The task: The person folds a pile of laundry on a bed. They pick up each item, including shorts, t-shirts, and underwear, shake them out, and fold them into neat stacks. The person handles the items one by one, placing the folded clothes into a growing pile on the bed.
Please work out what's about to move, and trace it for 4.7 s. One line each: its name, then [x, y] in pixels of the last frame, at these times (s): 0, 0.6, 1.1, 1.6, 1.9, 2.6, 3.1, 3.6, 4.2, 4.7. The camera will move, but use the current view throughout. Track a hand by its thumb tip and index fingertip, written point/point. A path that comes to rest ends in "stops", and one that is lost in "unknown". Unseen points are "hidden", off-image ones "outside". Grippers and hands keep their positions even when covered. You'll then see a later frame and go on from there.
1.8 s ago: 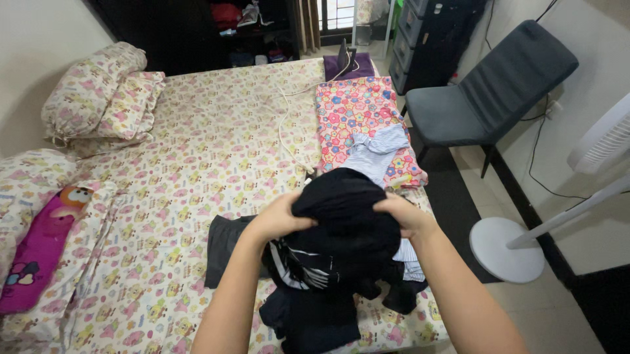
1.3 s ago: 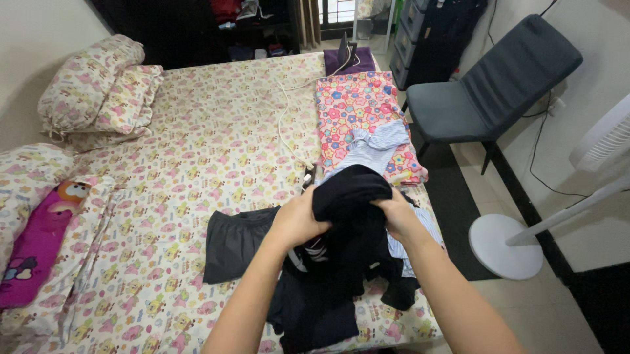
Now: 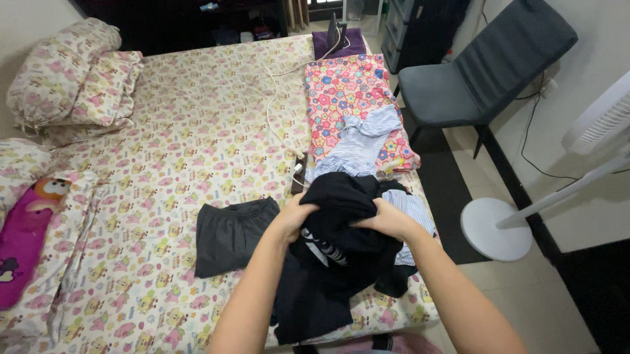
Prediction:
black T-shirt with white print: [343, 228] [341, 222] [359, 225] [307, 215] [278, 207] [287, 172] [274, 203] [321, 202] [311, 228] [329, 226]
left hand: [321, 206]/[326, 194] [315, 191]/[303, 172] [339, 220]/[322, 227] [163, 137]/[176, 126] [151, 160]/[113, 121] [287, 171]/[262, 123] [35, 211]/[39, 221] [160, 214]/[149, 214] [302, 169]/[306, 161] [312, 193]/[314, 186]
right hand: [353, 225]/[352, 212] [368, 225]/[348, 210] [368, 190]/[356, 188] [398, 226]/[387, 208] [427, 187]/[430, 176] [310, 219]/[323, 196] [355, 166]/[352, 160] [365, 139]/[359, 139] [328, 176]/[330, 157] [339, 174]/[341, 161]

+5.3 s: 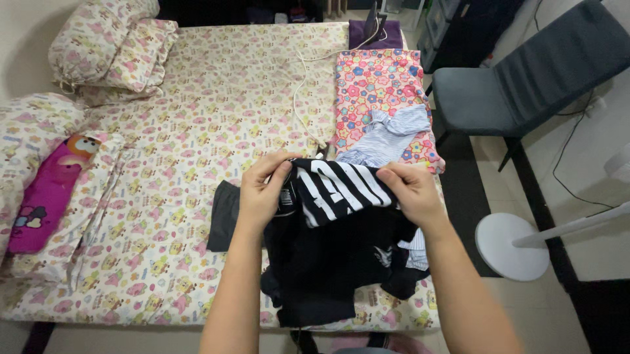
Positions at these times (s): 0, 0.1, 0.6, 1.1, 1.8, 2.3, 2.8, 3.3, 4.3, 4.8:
black T-shirt with white print: [337, 224] [341, 225] [375, 216] [355, 211] [322, 216] [327, 198] [338, 205] [347, 209] [343, 216] [358, 207]
left hand: [289, 164]/[295, 154] [292, 167]/[295, 156] [359, 206]/[347, 186] [315, 170]/[318, 168] [320, 150]/[320, 159] [291, 145]/[297, 151] [312, 156]/[315, 160] [333, 168]/[337, 169] [300, 171]/[292, 163] [294, 179]/[289, 174]
right hand: [381, 173]/[381, 183] [385, 169]/[384, 182] [358, 198]/[365, 165] [394, 165]/[400, 146] [351, 196]/[352, 189] [333, 227]/[344, 207] [356, 234]/[347, 227] [346, 211]/[339, 214] [374, 217]/[366, 206] [493, 142]/[509, 140]

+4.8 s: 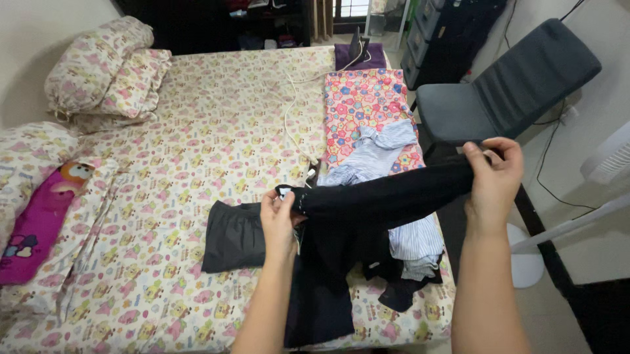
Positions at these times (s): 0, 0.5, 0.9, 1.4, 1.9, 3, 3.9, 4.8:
black T-shirt with white print: [349, 216] [332, 236] [311, 227] [362, 244] [320, 219] [312, 229] [263, 229] [242, 239]
left hand: [287, 192]/[282, 188] [328, 186]/[330, 179] [265, 177]/[262, 165] [354, 232]/[339, 197] [274, 181]/[276, 175] [230, 175]/[229, 167] [157, 200]/[162, 199] [130, 246]/[135, 240]
right hand: [472, 150]/[486, 147] [359, 228]/[349, 196] [361, 196]/[358, 196] [347, 187]/[346, 184] [378, 190]/[384, 180] [398, 201]/[400, 161] [345, 188]/[347, 181] [292, 153]/[290, 146]

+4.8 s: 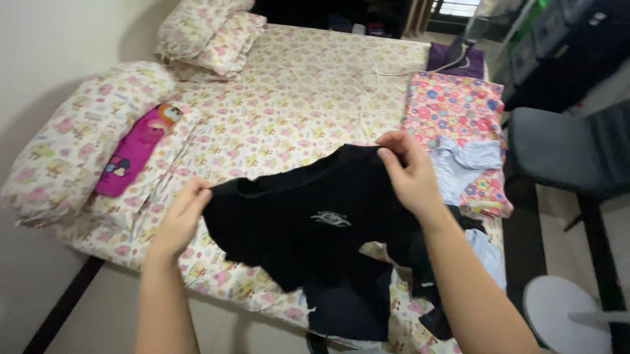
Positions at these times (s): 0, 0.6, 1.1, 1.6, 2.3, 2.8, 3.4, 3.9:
black T-shirt with white print: [310, 221] [302, 212] [292, 198] [264, 199] [316, 187] [348, 169] [379, 217] [439, 238]
left hand: [209, 197]/[214, 192] [239, 234]/[243, 201] [205, 200]/[223, 205] [176, 159]/[172, 157] [228, 131]/[233, 136] [368, 128]/[369, 102] [424, 151]/[393, 134] [459, 231]/[421, 194]
right hand: [383, 151]/[383, 144] [373, 108]/[375, 104] [371, 93]/[369, 92] [364, 127]/[366, 120] [410, 127]/[401, 132] [371, 136]/[373, 109] [427, 208]/[430, 176] [496, 193]/[488, 169]

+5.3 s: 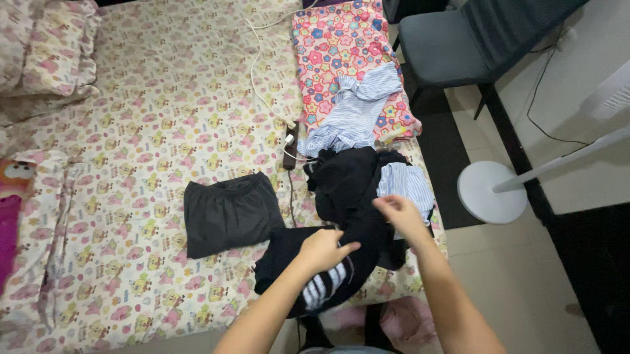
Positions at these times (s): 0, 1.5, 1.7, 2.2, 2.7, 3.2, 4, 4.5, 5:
black T-shirt with white print: [345, 261] [515, 227] [485, 239] [489, 261] [463, 258] [483, 248] [458, 238] [396, 223] [396, 223]
blue striped shorts: [406, 189] [406, 189] [406, 189] [402, 191] [417, 193] [379, 191] [314, 200] [268, 218] [286, 203]
charcoal black garment: [391, 251] [391, 251] [391, 251] [382, 248] [381, 184] [416, 200] [369, 207] [301, 213] [326, 215]
left hand: [359, 247]/[343, 244] [359, 206]/[357, 188] [385, 212]/[389, 201] [378, 200]/[376, 196] [397, 201]/[396, 194] [343, 176]/[353, 174] [348, 218]/[328, 191] [268, 212]/[269, 200] [294, 205]/[294, 188]
right hand: [376, 204]/[376, 206] [523, 201]/[557, 180] [517, 214]/[531, 199] [522, 229]/[535, 218] [504, 227]/[507, 218] [513, 217]/[523, 206] [471, 208]/[485, 196] [356, 213]/[370, 171] [368, 183]/[357, 178]

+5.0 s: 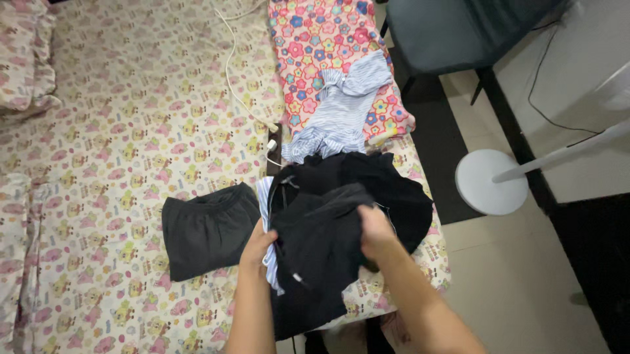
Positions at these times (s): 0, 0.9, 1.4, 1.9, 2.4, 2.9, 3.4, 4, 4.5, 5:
blue striped shorts: [267, 231] [369, 191] [373, 228] [380, 299] stops
charcoal black garment: [315, 236] [528, 249] [399, 271] [279, 315] [268, 280] [288, 274] [274, 261] [352, 315] [352, 311] [283, 302]
left hand: [278, 230]/[278, 208] [402, 228]/[387, 180] [337, 261]/[329, 222] [220, 246]/[187, 192] [220, 213]/[219, 195] [198, 204]/[205, 184] [164, 208]/[166, 187] [317, 222]/[327, 190] [302, 283]/[306, 253] [107, 265]/[105, 241]
right hand: [359, 202]/[347, 196] [589, 198]/[591, 173] [450, 177]/[448, 148] [367, 215]/[362, 155] [415, 136]/[416, 112] [444, 141]/[435, 120] [408, 178]/[403, 163] [349, 253]/[350, 219] [399, 198]/[399, 185] [377, 270]/[382, 221]

